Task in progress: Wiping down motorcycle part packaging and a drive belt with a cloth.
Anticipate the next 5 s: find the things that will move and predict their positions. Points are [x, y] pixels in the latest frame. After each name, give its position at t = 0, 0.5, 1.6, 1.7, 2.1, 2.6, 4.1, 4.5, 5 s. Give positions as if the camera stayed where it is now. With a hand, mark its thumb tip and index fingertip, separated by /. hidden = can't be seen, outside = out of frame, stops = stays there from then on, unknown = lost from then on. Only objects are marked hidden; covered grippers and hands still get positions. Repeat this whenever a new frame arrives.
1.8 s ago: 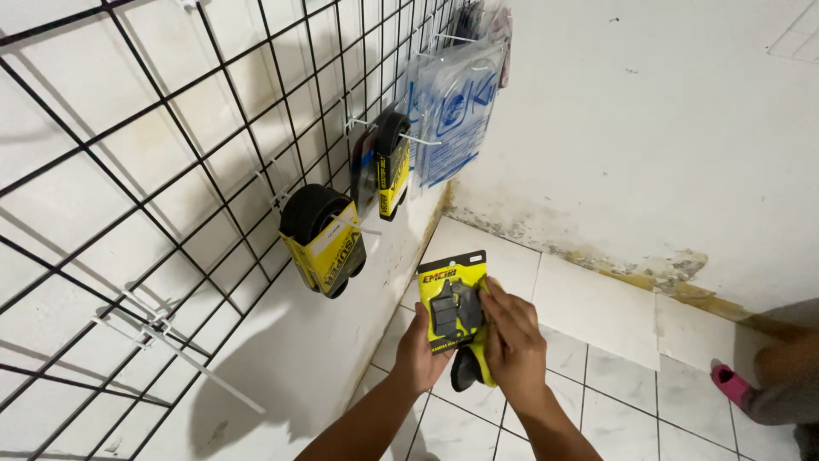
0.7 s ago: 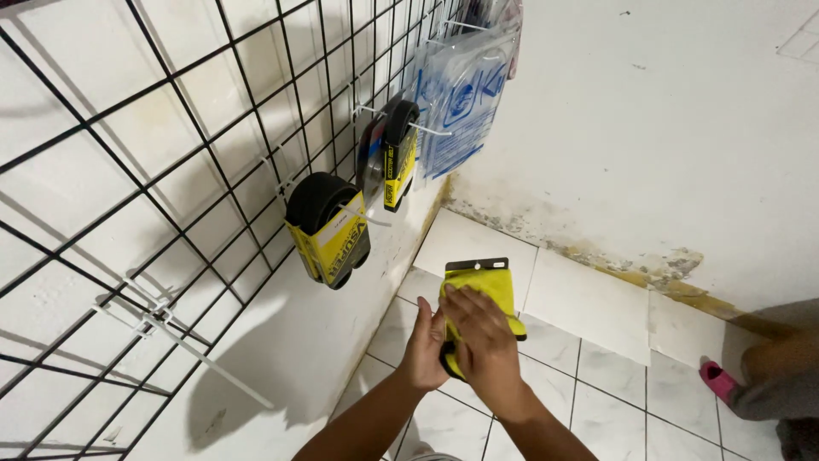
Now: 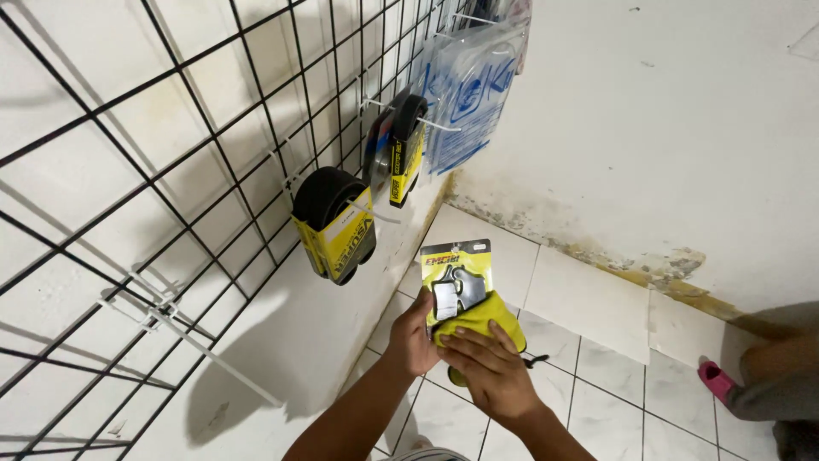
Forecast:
yellow EMC brake pad package: [457, 289] [469, 292] [471, 297] [471, 295] [455, 285] [465, 295] [453, 281] [458, 291] [476, 301]
yellow and grey cleaning cloth: [481, 327] [474, 346] [463, 352] [462, 352] [452, 357] [456, 363] [453, 337] [459, 356] [460, 340]
left hand: [431, 299]/[447, 289] [445, 305]/[460, 291] [445, 313]/[467, 294] [446, 314]/[467, 296] [420, 298]/[446, 287] [430, 307]/[460, 295] [395, 300]/[439, 277] [451, 318]/[454, 290] [443, 328]/[463, 290]
right hand: [453, 370]/[444, 351] [458, 376]/[471, 336] [460, 368]/[483, 315] [463, 370]/[483, 312] [438, 387]/[461, 333] [449, 385]/[473, 331] [448, 367]/[437, 327] [476, 353]/[480, 306] [462, 323]/[463, 279]

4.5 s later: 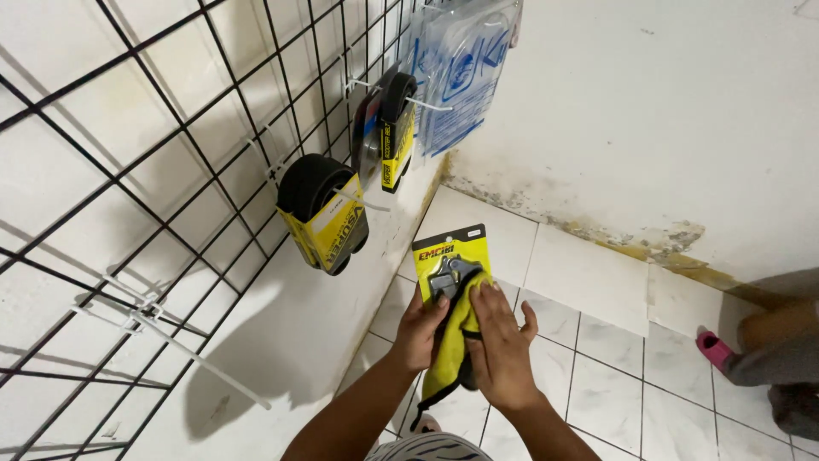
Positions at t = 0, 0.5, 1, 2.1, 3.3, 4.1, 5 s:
yellow EMC brake pad package: [452, 277] [471, 286] [453, 284] [440, 282] [613, 124] [652, 61] outside
yellow and grey cleaning cloth: [454, 343] [454, 328] [457, 323] [447, 357] [567, 214] [585, 164] [642, 37]
left hand: [446, 304]/[448, 276] [437, 316]/[457, 275] [440, 312]/[453, 280] [425, 302]/[438, 282] [538, 175]/[546, 134] [579, 119]/[594, 68] outside
right hand: [472, 339]/[475, 292] [456, 310]/[456, 266] [470, 299]/[474, 253] [474, 317]/[469, 293] [594, 186]/[593, 159] [605, 132]/[604, 109] outside

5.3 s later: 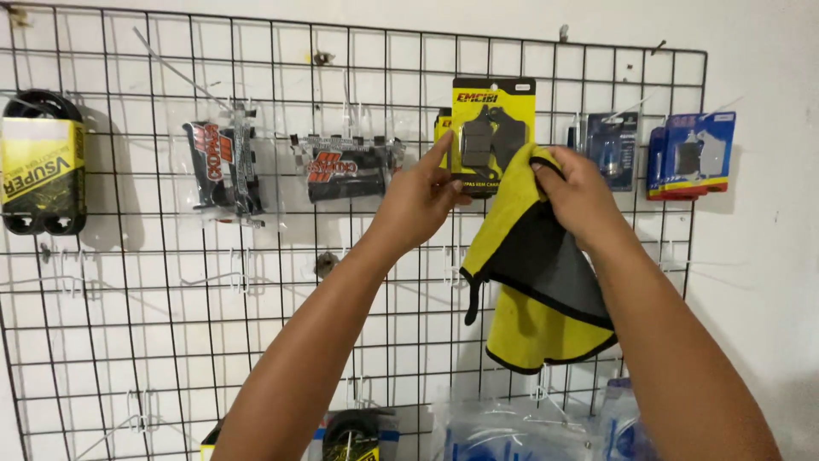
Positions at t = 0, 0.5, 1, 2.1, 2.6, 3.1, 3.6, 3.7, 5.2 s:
yellow EMC brake pad package: [493, 136] [521, 113] [510, 95] [512, 1] outside outside hidden hidden hidden
yellow and grey cleaning cloth: [537, 262] [547, 233] [532, 207] [510, 125] [497, 119] [572, 111] [634, 359] [634, 393] outside
VSUPER scooter belt in yellow sleeve: [353, 443] [353, 443] [353, 443] [353, 443] [353, 443] [353, 443] [353, 443] [353, 443] outside
left hand: [460, 192]/[454, 136] [474, 163]/[465, 113] [466, 146]/[451, 97] [464, 59]/[448, 1] [454, 51]/outside [496, 96]/[510, 25] [371, 399]/[393, 385] [353, 427]/[369, 412] outside
right hand: [534, 173]/[525, 164] [542, 143]/[531, 140] [525, 122]/[514, 121] [510, 37]/[500, 35] [499, 30]/[491, 26] [611, 22]/[600, 21] [666, 378]/[658, 354] [628, 407]/[617, 377] outside

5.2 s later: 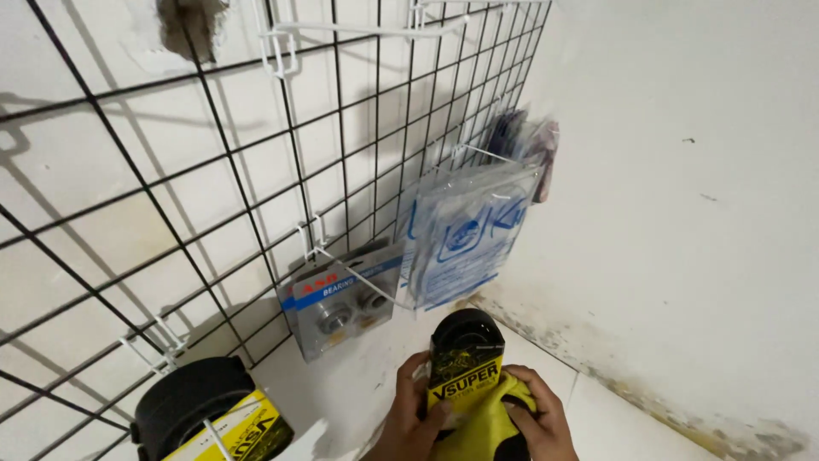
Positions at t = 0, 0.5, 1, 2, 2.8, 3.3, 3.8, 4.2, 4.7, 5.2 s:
yellow and grey cleaning cloth: [486, 425] outside outside outside outside outside outside outside outside outside
VSUPER scooter belt in yellow sleeve: [466, 369] [478, 426] outside outside outside outside outside outside outside outside
left hand: [445, 409]/[429, 356] [460, 447]/[446, 386] outside/[444, 424] outside outside outside outside outside outside outside

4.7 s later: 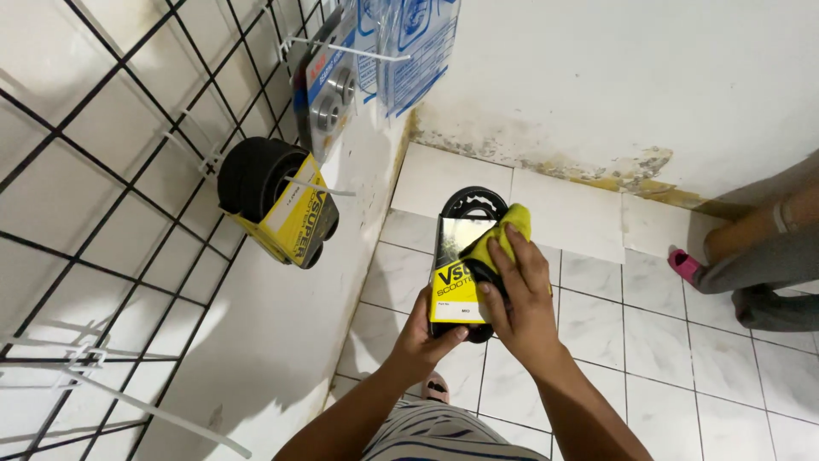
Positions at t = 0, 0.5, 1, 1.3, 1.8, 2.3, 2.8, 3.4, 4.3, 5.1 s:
yellow and grey cleaning cloth: [499, 246] [481, 263] [459, 300] [480, 250] [476, 266] [472, 278] [459, 301] [456, 297] [480, 255] [455, 296]
left hand: [461, 335]/[452, 289] [454, 333]/[444, 280] [451, 336]/[441, 282] [450, 337]/[444, 290] [455, 337]/[449, 290] [460, 340]/[452, 288] [446, 343]/[449, 294] [442, 330]/[440, 279] [469, 342]/[461, 289] [453, 332]/[445, 275]
right hand: [483, 286]/[490, 243] [487, 300]/[470, 260] [451, 331]/[445, 311] [474, 285]/[463, 246] [472, 299]/[462, 259] [465, 306]/[458, 272] [445, 340]/[427, 312] [439, 329]/[423, 305] [474, 284]/[459, 245] [447, 326]/[431, 307]

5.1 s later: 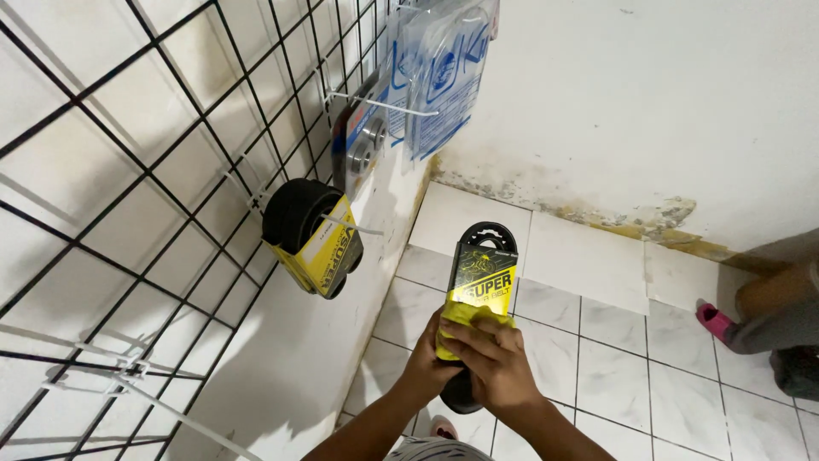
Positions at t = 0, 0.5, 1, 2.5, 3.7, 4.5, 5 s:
yellow and grey cleaning cloth: [468, 330] [475, 325] [476, 315] [497, 315] [503, 328] [519, 311] [498, 302]
VSUPER scooter belt in yellow sleeve: [480, 291] [477, 287] [484, 289] [472, 285] [480, 303] [499, 322] [497, 320]
left hand: [466, 367]/[460, 310] [465, 361]/[461, 307] [468, 364]/[465, 308] [463, 355]/[457, 307] [466, 374]/[461, 321] [479, 391]/[476, 336] [477, 387]/[474, 334]
right hand: [460, 360]/[445, 340] [471, 352]/[459, 331] [471, 351]/[457, 318] [500, 341]/[482, 317] [506, 348]/[489, 333] [505, 342]/[501, 310] [480, 334]/[472, 308]

